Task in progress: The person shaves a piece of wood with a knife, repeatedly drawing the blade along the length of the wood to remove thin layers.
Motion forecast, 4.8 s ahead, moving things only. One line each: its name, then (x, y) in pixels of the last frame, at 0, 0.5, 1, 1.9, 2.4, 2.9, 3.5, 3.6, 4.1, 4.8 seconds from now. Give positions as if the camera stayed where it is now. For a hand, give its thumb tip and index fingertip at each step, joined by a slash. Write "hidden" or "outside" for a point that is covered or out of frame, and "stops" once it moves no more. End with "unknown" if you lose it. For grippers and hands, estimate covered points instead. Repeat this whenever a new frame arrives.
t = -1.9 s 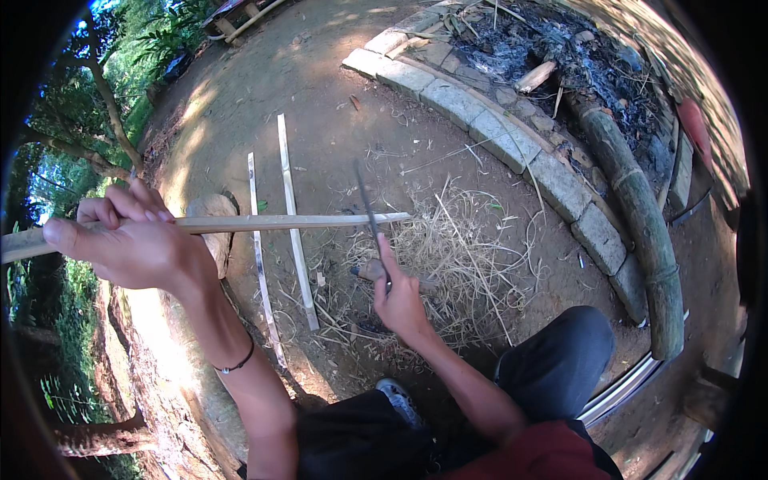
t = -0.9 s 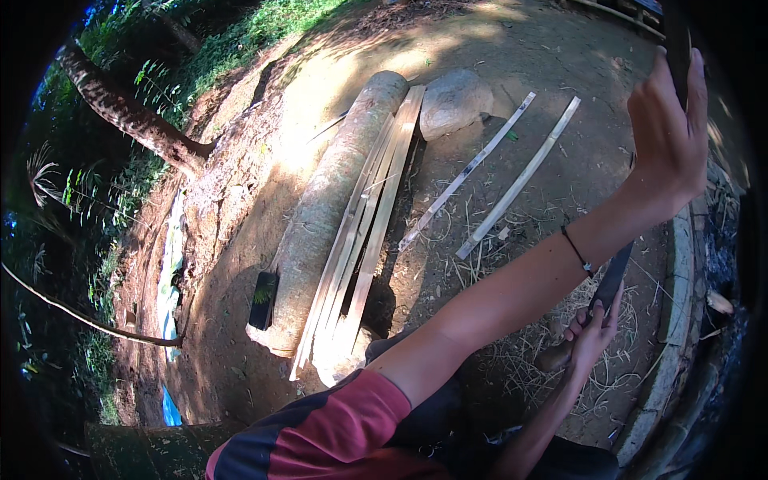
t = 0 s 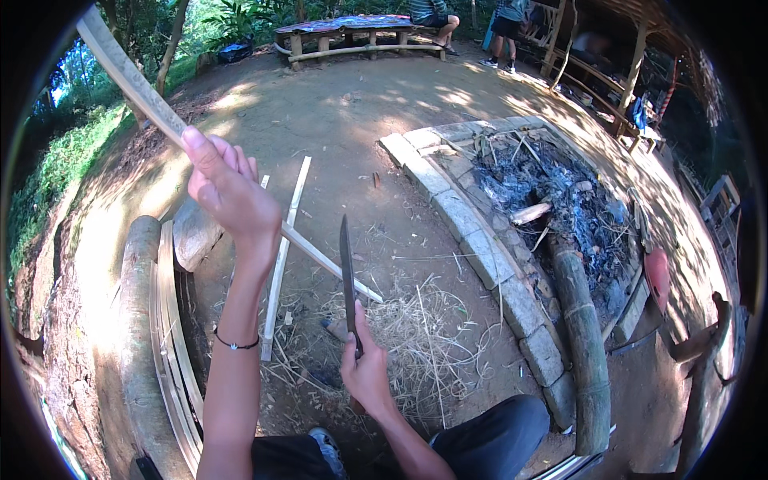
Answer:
long pale bamboo strip: (228, 178) (241, 185) (244, 160) (253, 162) (290, 226) (275, 229) (269, 238) (263, 234) (242, 231) (248, 246)
long dark knife with wooden handle: (350, 300) (343, 297) (360, 305) (364, 312) (354, 306) (354, 309) (350, 319) (357, 320) (354, 319) (331, 312)
left hand: (182, 131)/(227, 170) (193, 127)/(240, 177) (210, 121)/(253, 171) (212, 112)/(256, 167) (187, 119)/(240, 161) (146, 104)/(206, 153) (148, 92)/(192, 121) (145, 92)/(186, 124) (152, 106)/(156, 92) (124, 115)/(146, 142)
right hand: (350, 342)/(362, 303) (351, 347)/(365, 306) (362, 342)/(374, 310) (364, 352)/(379, 310) (354, 352)/(370, 309) (348, 349)/(367, 311) (340, 362)/(357, 329) (344, 360)/(360, 328) (347, 353)/(361, 322) (327, 359)/(346, 317)

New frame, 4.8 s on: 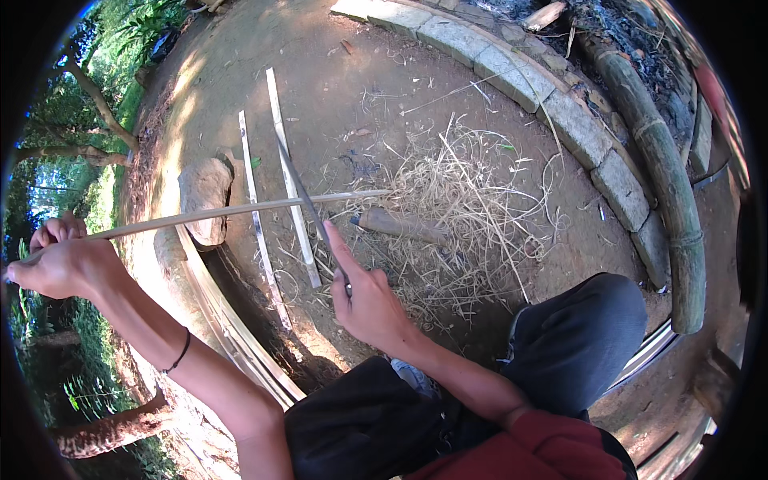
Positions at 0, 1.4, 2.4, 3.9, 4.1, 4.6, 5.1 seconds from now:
long pale bamboo strip: (186, 217) (191, 206) (187, 196) (133, 159) (134, 168) (153, 213) (184, 231)
long dark knife with wooden handle: (318, 224) (349, 209) (369, 211) (397, 230) (394, 233) (369, 257) (359, 248)
left hand: (23, 256)/(45, 245) (31, 226)/(45, 217) (39, 199)/(43, 198) (145, 126)/(169, 140) (160, 143)/(196, 154) (112, 185)/(156, 217) (110, 207)/(142, 235)
right hand: (339, 282)/(339, 222) (369, 253)/(367, 210) (379, 245)/(380, 206) (394, 250)/(405, 218) (394, 254)/(404, 221) (381, 300)/(383, 253) (376, 293)/(374, 250)

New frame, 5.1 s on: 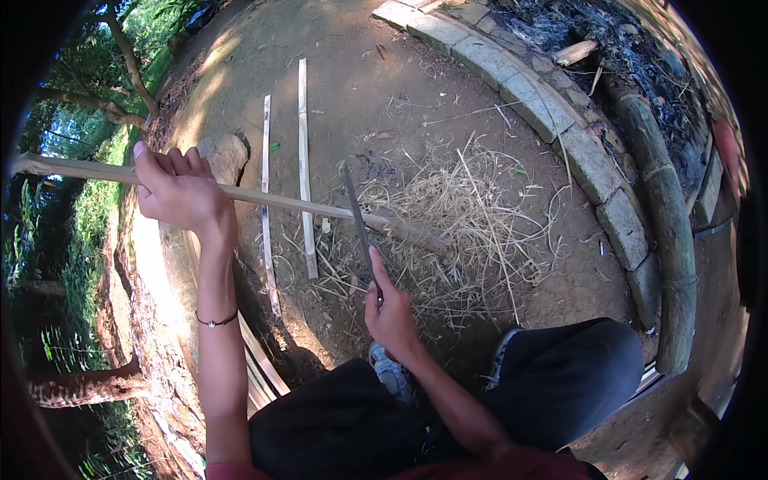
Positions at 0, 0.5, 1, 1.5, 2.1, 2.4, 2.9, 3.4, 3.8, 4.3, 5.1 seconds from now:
long pale bamboo strip: (204, 187) (218, 195) (220, 197) (220, 193) (218, 189) (230, 162) (246, 177) (247, 178) (240, 195) (235, 202) (243, 204)
long dark knife with wooden handle: (365, 242) (388, 239) (373, 227) (395, 233) (398, 238) (377, 235) (379, 232) (365, 232) (322, 231) (340, 230) (353, 233)
left hand: (137, 147)/(162, 181) (134, 156)/(156, 180) (136, 160)/(156, 188) (137, 152)/(155, 182) (141, 148)/(157, 173) (154, 101)/(179, 137) (161, 109)/(170, 170) (168, 107)/(172, 171) (153, 135)/(165, 179) (146, 155)/(159, 198) (153, 143)/(167, 192)
right hand: (374, 290)/(380, 247) (390, 275)/(396, 240) (383, 270)/(387, 236) (395, 270)/(402, 239) (398, 276)/(405, 245) (380, 268)/(390, 234) (377, 269)/(386, 230) (369, 269)/(376, 229) (334, 283)/(341, 232) (337, 289)/(344, 237) (356, 281)/(361, 235)

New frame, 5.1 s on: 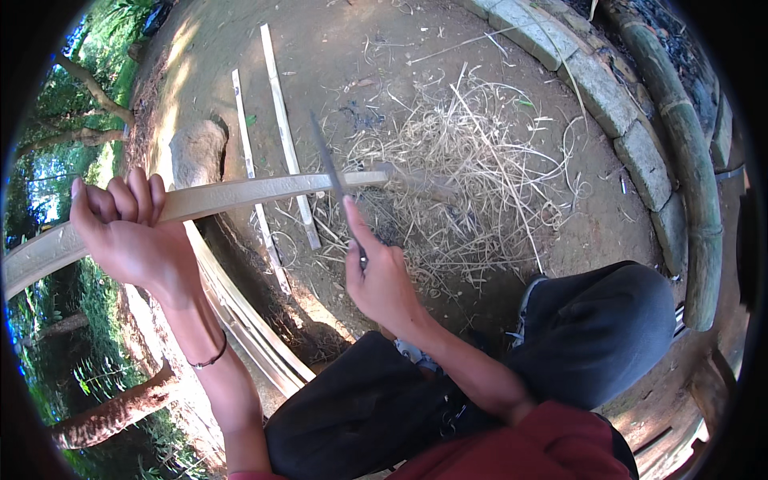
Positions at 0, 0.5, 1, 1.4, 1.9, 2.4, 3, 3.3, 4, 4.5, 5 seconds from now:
long dark knife with wooden handle: (340, 196) (305, 209) (354, 200) (355, 193) (345, 197) (334, 197) (330, 199) (340, 197) (316, 204) (312, 197) (342, 191)
left hand: (76, 178)/(104, 223) (75, 182)/(102, 227) (79, 184)/(105, 226) (72, 169)/(103, 223) (79, 182)/(107, 229) (77, 192)/(105, 224) (79, 212)/(106, 238) (78, 208)/(106, 226) stops
right hand: (353, 250)/(350, 197) (339, 267)/(335, 205) (358, 251)/(359, 199) (366, 240)/(370, 190) (355, 254)/(358, 202) (349, 255)/(350, 201) (343, 265)/(338, 209) (350, 258)/(348, 202) (348, 258)/(344, 208) (335, 260)/(329, 203) (358, 245)/(356, 194)

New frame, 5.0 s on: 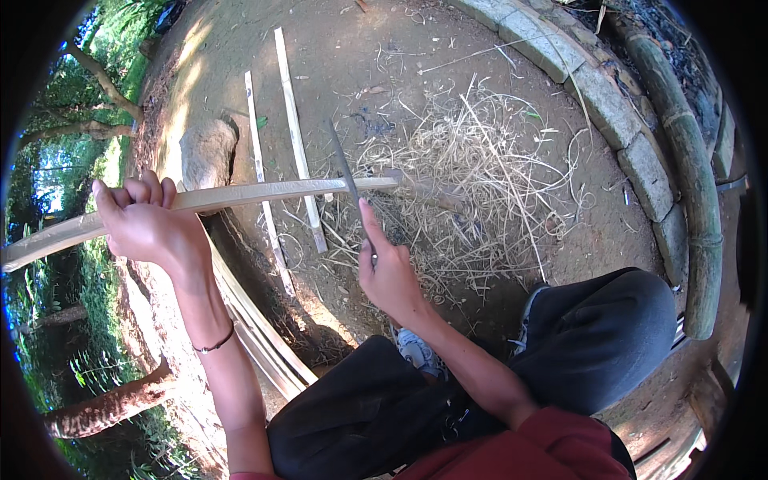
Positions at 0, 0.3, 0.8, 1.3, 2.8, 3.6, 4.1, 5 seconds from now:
long pale bamboo strip: (198, 199) (202, 205) (187, 207) (107, 179) (162, 172) (159, 177) (162, 184) (149, 202)
long dark knife with wooden handle: (354, 196) (309, 214) (325, 203) (421, 182) (384, 197) (432, 208) (434, 219) (395, 203)
left hand: (94, 186)/(125, 213) (97, 202)/(127, 220) (95, 190)/(131, 226) (108, 134)/(147, 185) (123, 123)/(156, 175) (120, 124)/(154, 175) (118, 137)/(172, 176) (83, 222)/(153, 187)
right hand: (367, 249)/(367, 199) (344, 275)/(340, 218) (354, 261)/(350, 209) (423, 196)/(419, 172) (395, 220)/(391, 181) (436, 210)/(428, 205) (432, 223)/(435, 235) (399, 247)/(403, 252)

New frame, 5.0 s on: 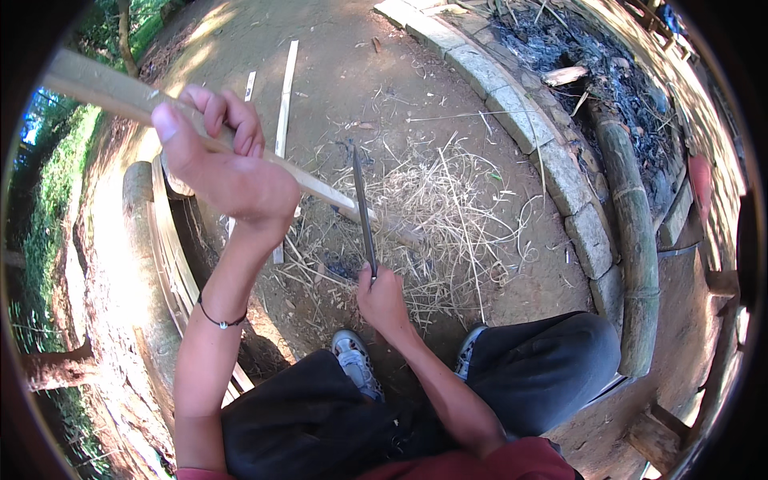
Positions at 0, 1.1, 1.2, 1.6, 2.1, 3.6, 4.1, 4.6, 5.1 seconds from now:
long pale bamboo strip: (210, 134) (224, 150) (223, 150) (234, 144) (246, 153) (253, 161) (252, 148) (270, 136) (234, 157)
long dark knife with wooden handle: (366, 228) (362, 218) (359, 218) (347, 213) (338, 217) (344, 211) (350, 216) (368, 217) (342, 211)
left hand: (143, 113)/(211, 125) (116, 148)/(210, 136) (117, 146)/(207, 135) (117, 138)/(209, 126) (110, 137)/(199, 132) (115, 169)/(216, 142) (117, 121)/(202, 121) (125, 93)/(212, 102) (102, 129)/(172, 127)
right hand: (362, 267)/(364, 274) (358, 254)/(357, 269) (357, 252)/(356, 268) (352, 250)/(351, 267) (345, 253)/(346, 274) (350, 247)/(349, 267) (351, 251)/(349, 269) (367, 247)/(364, 264) (343, 254)/(343, 269)

